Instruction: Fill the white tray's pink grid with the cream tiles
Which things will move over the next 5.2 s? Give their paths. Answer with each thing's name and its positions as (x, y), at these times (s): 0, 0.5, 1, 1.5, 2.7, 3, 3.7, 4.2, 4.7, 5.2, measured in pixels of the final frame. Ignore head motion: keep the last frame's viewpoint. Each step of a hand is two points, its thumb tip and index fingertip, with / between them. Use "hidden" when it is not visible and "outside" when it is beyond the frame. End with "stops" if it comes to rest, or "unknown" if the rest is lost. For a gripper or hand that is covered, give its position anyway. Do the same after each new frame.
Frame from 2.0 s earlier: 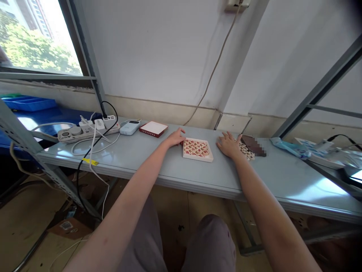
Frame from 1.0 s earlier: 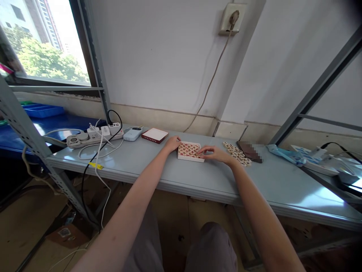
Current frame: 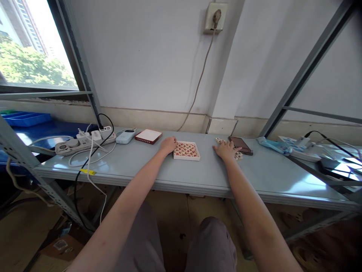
round cream tile: hidden (216, 144) (209, 143) (192, 142) (190, 146) (193, 146) (192, 146) hidden hidden hidden
round cream tile: hidden hidden hidden hidden hidden hidden hidden (218, 149) (193, 146) (195, 147)
left hand: (175, 142)/(176, 142) (176, 143)/(176, 143) (180, 144)/(180, 145) (185, 143)/(182, 146) (185, 144)/(182, 145) (185, 143)/(182, 146) (181, 141)/(181, 147) stops
right hand: (214, 145)/(220, 141) (217, 146)/(216, 144) (208, 144)/(210, 143) (194, 144)/(190, 139) (192, 146)/(191, 143) (193, 146)/(194, 147) (194, 146)/(193, 146) (220, 148)/(219, 147) (195, 148)/(192, 144) (197, 149)/(193, 145)

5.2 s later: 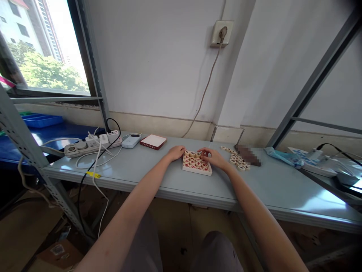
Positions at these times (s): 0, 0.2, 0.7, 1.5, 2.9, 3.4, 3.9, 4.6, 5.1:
round cream tile: hidden hidden (220, 157) (205, 152) hidden hidden hidden hidden hidden
round cream tile: hidden hidden hidden hidden hidden (222, 155) (191, 153) stops
right hand: (202, 156)/(198, 152) (206, 153)/(202, 150) (221, 157)/(221, 154) (205, 153)/(205, 152) (217, 154)/(222, 152) (223, 155)/(222, 156) (195, 154)/(194, 151) (191, 157)/(188, 151) (191, 157)/(188, 153)

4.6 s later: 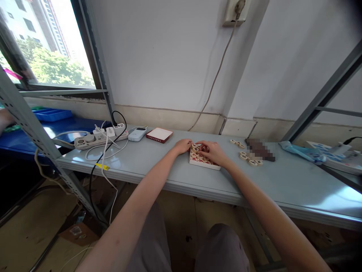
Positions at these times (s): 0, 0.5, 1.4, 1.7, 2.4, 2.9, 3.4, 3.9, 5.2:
round cream tile: hidden hidden (225, 150) (219, 149) (201, 149) (202, 150) hidden hidden hidden
left hand: (193, 143)/(193, 147) (193, 143)/(193, 147) (192, 143)/(192, 147) (192, 143)/(193, 147) (192, 143)/(192, 148) (192, 143)/(193, 147) (189, 145)/(193, 142) (191, 148)/(195, 144) (196, 152)/(196, 144)
right hand: (198, 151)/(195, 145) (198, 151)/(195, 146) (226, 151)/(225, 147) (220, 150)/(218, 148) (201, 152)/(199, 147) (203, 153)/(200, 146) (216, 145)/(216, 140) unknown

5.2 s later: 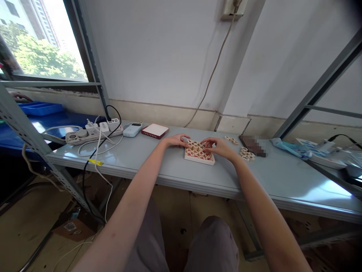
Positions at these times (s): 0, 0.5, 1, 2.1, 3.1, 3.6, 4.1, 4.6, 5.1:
round cream tile: hidden hidden (230, 145) (207, 147) hidden hidden hidden hidden hidden
round cream tile: hidden hidden hidden hidden (225, 148) (221, 143) (192, 145) (193, 145) hidden
left hand: (191, 148)/(191, 140) (190, 148)/(192, 140) (190, 150)/(188, 134) (189, 149)/(186, 153) stops
right hand: (204, 150)/(202, 145) (226, 143)/(230, 137) (231, 147)/(230, 139) (208, 151)/(206, 147) (227, 148)/(226, 143) (222, 143)/(221, 141) (193, 148)/(191, 143) (195, 146)/(193, 141) (215, 134)/(214, 135)

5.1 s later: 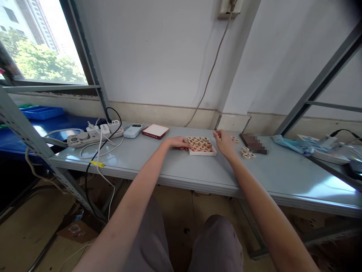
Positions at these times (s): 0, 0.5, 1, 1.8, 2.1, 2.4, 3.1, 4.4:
round cream tile: hidden hidden hidden hidden (228, 145) (207, 139) (201, 146) hidden
right hand: (215, 133)/(214, 134) (210, 144)/(210, 141) (220, 139)/(218, 136) (228, 146)/(225, 142) (231, 146)/(229, 146) (206, 140)/(205, 136) (199, 146)/(202, 148) (217, 145)/(215, 138)

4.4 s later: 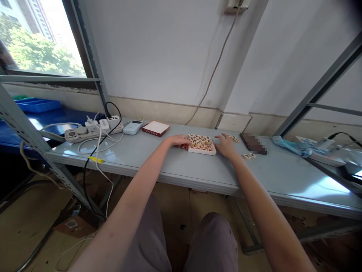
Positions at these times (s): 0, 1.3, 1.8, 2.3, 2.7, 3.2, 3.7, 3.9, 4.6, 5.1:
round cream tile: (217, 142) (205, 144) (205, 144) hidden hidden hidden hidden hidden hidden hidden
round cream tile: hidden hidden hidden hidden hidden (230, 148) (221, 143) (222, 143) (214, 140) (209, 143)
right hand: (217, 144)/(216, 137) (204, 146)/(203, 143) (205, 146)/(202, 143) (223, 144)/(230, 144) (225, 143)/(223, 143) (232, 146)/(231, 143) (220, 143)/(220, 142) (221, 141)/(222, 141) (213, 142)/(212, 137) (210, 148)/(207, 142)

